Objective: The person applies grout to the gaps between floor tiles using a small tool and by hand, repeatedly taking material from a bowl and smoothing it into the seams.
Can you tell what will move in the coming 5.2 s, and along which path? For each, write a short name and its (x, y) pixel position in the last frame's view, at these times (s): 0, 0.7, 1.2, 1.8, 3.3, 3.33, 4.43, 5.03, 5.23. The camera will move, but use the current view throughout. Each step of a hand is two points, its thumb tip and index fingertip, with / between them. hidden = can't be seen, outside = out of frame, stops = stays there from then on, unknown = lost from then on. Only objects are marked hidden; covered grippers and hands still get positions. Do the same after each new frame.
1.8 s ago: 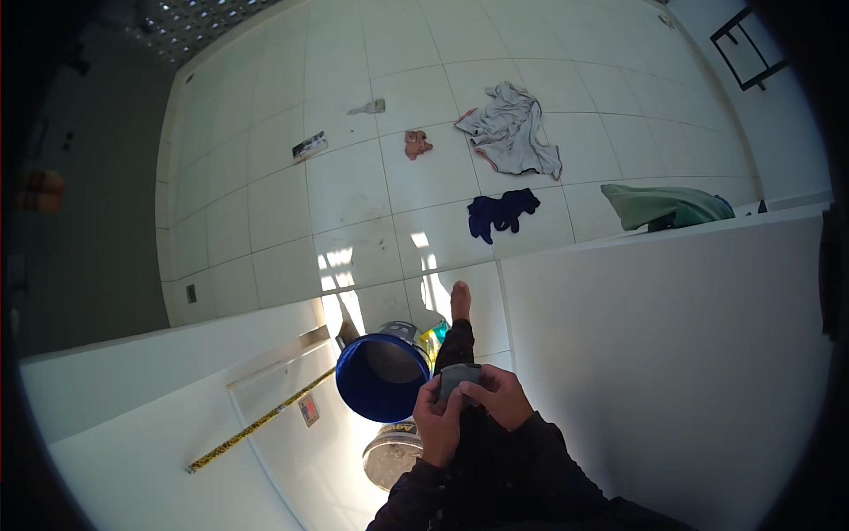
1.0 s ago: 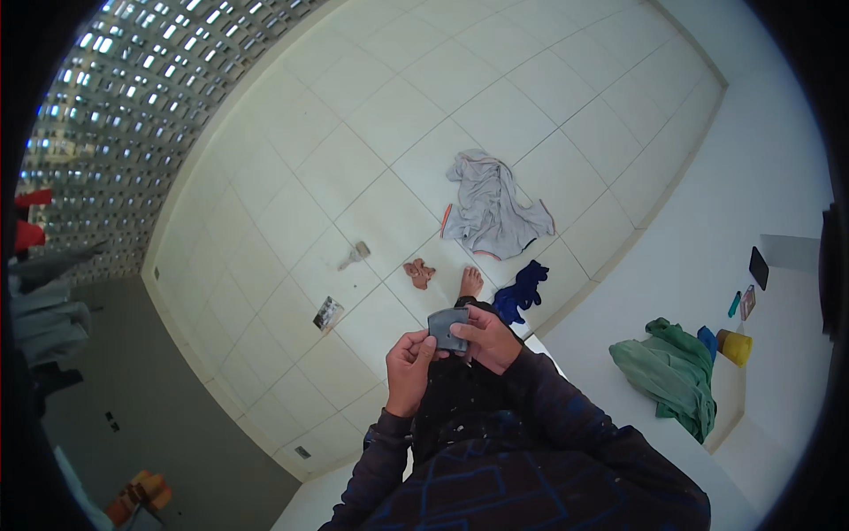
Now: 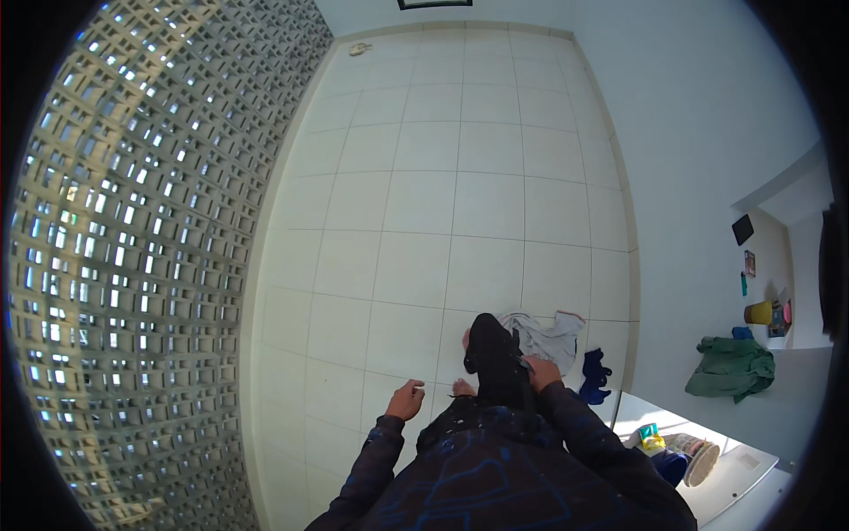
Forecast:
dark gray rubber grout spreader: (525, 364) (392, 48) (347, 6) outside (354, 51) (354, 51) (352, 56) (360, 51) (382, 40)
left hand: (419, 393)/(418, 386) (352, 166)/(349, 174) (341, 8)/(349, 10) outside/(328, 2) (352, 52)/(352, 54) (352, 52)/(352, 54) (349, 62)/(350, 64) stops
right hand: (520, 370)/(519, 360) (395, 47)/(396, 47) (349, 6)/outside outside (354, 51)/(354, 52) (354, 51)/(354, 52) (353, 56)/(352, 55) (361, 49)/(361, 50) (381, 42)/(382, 41)

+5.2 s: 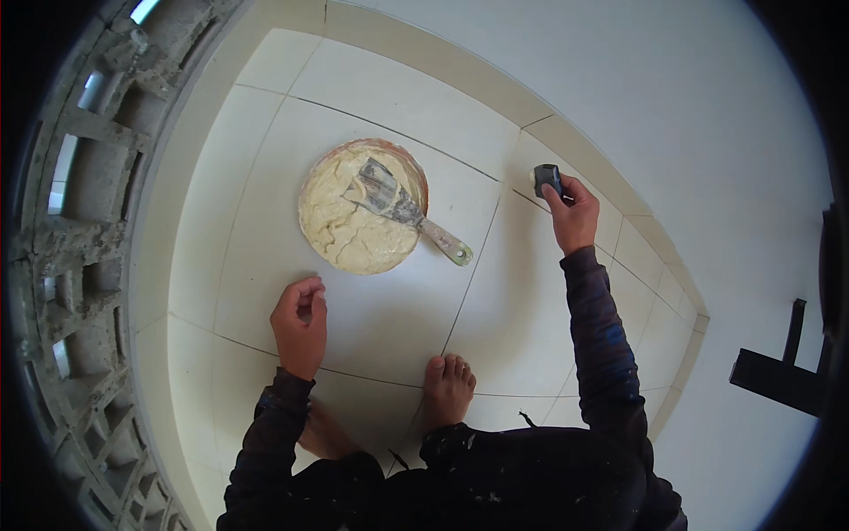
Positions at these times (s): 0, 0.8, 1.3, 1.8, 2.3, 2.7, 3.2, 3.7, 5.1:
dark gray rubber grout spreader: (548, 181) (532, 149) (499, 213) (504, 131) (489, 174) (482, 173) (489, 194) (483, 169) (414, 117)
round bowl of grout with putty knife: (362, 207) (362, 207) (362, 207) (361, 209) (357, 213) (294, 245) (268, 259) (259, 266) (259, 266)
left hand: (316, 293)/(316, 285) (299, 309)/(303, 304) (290, 281)/(290, 264) (303, 252)/(307, 236) (293, 264)/(298, 253) (239, 293)/(248, 277) (227, 302)/(228, 281) (213, 366)/(192, 348) (283, 390)/(267, 375)
right hand: (539, 188)/(541, 179) (532, 158)/(533, 140) (509, 234)/(502, 213) (516, 153)/(512, 136) (502, 198)/(499, 176) (503, 188)/(493, 173) (505, 207)/(492, 187) (509, 183)/(492, 170) (437, 134)/(415, 117)

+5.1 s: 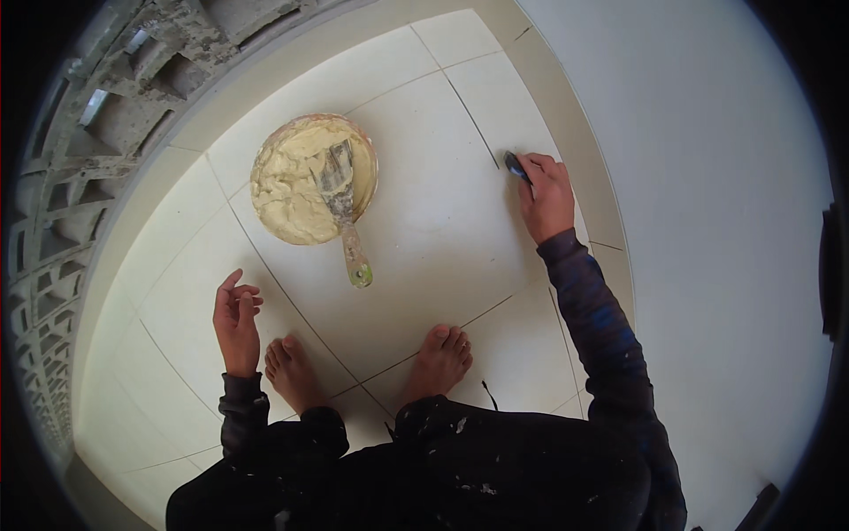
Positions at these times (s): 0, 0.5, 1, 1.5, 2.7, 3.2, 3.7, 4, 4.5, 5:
dark gray rubber grout spreader: (517, 167) (387, 194) (293, 216) (317, 205) (480, 155) (464, 70) (478, 146) (518, 236) (441, 55) (523, 224)
left hand: (244, 293)/(241, 271) (259, 245)/(261, 229) (280, 241)/(283, 232) (260, 267)/(259, 245) (226, 302)/(223, 291) stops
right hand: (523, 194)/(517, 168) (395, 215)/(388, 185) (298, 223)/(290, 207) (330, 208)/(324, 196) (505, 176)/(483, 154) (480, 79)/(467, 66) (503, 159)/(482, 145) (540, 246)/(522, 233) (467, 56)/(447, 49) (542, 231)/(525, 221)

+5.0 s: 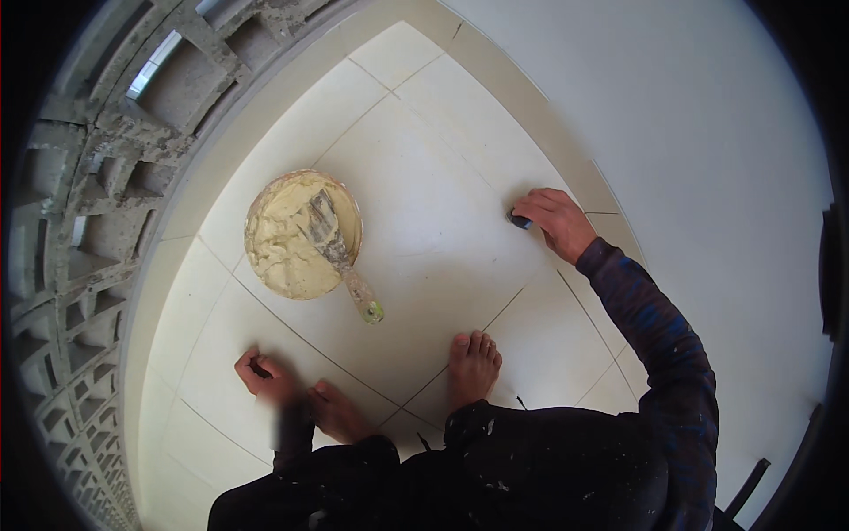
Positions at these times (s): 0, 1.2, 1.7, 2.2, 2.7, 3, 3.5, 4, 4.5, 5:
dark gray rubber grout spreader: (519, 218) (450, 154) (459, 166) (540, 233) (546, 264) (516, 217) (503, 199) (504, 206) (495, 187) (586, 270)
right hand: (539, 218)/(520, 214) (474, 147)/(454, 147) (484, 165)/(463, 162) (556, 241)/(542, 225) (562, 266)/(546, 251) (535, 238)/(524, 218) (529, 215)/(512, 197) (523, 227)/(508, 210) (520, 201)/(503, 186) (579, 282)/(580, 262)

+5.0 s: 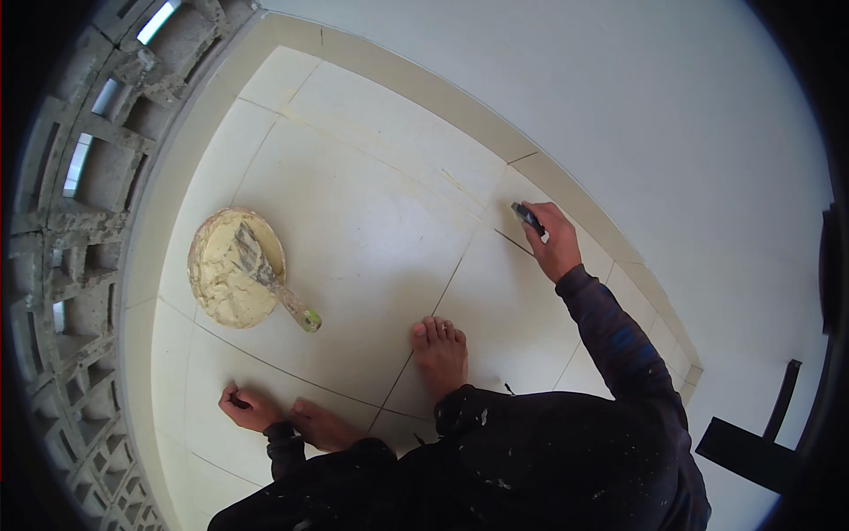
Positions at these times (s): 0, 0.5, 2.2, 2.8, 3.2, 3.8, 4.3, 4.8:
dark gray rubber grout spreader: (528, 219) (501, 172) (513, 168) (542, 171) (509, 178) (526, 173) (539, 180) (514, 199)
right hand: (525, 233)/(519, 213) (510, 186)/(508, 165) (525, 167)/(518, 168) (559, 179)/(547, 174) (522, 182)/(508, 179) (537, 180)/(525, 168) (548, 192)/(539, 179) (522, 201)/(513, 201)

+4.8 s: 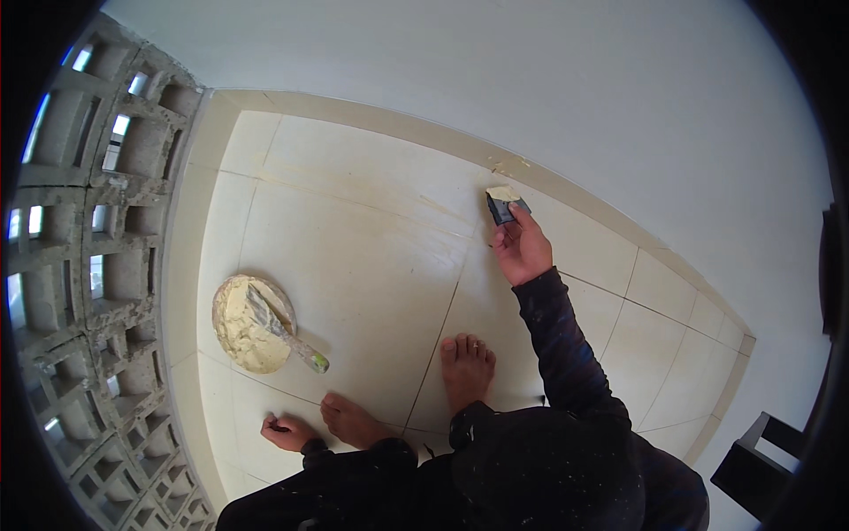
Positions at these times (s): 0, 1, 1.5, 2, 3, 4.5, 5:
dark gray rubber grout spreader: (505, 207) (529, 209) (491, 184) (557, 208) (537, 197) (374, 236) (330, 287)
left hand: (277, 422)/(269, 417) (279, 424)/(273, 419) (281, 423)/(274, 417) (281, 421)/(275, 415) (281, 424)/(274, 419) (261, 403)/(255, 398) (315, 324)/(317, 283)
right hand: (513, 208)/(506, 209) (527, 219)/(534, 203) (504, 200)/(495, 181) (554, 216)/(559, 204) (530, 196)/(542, 206) (388, 239)/(380, 229) (348, 307)/(342, 288)

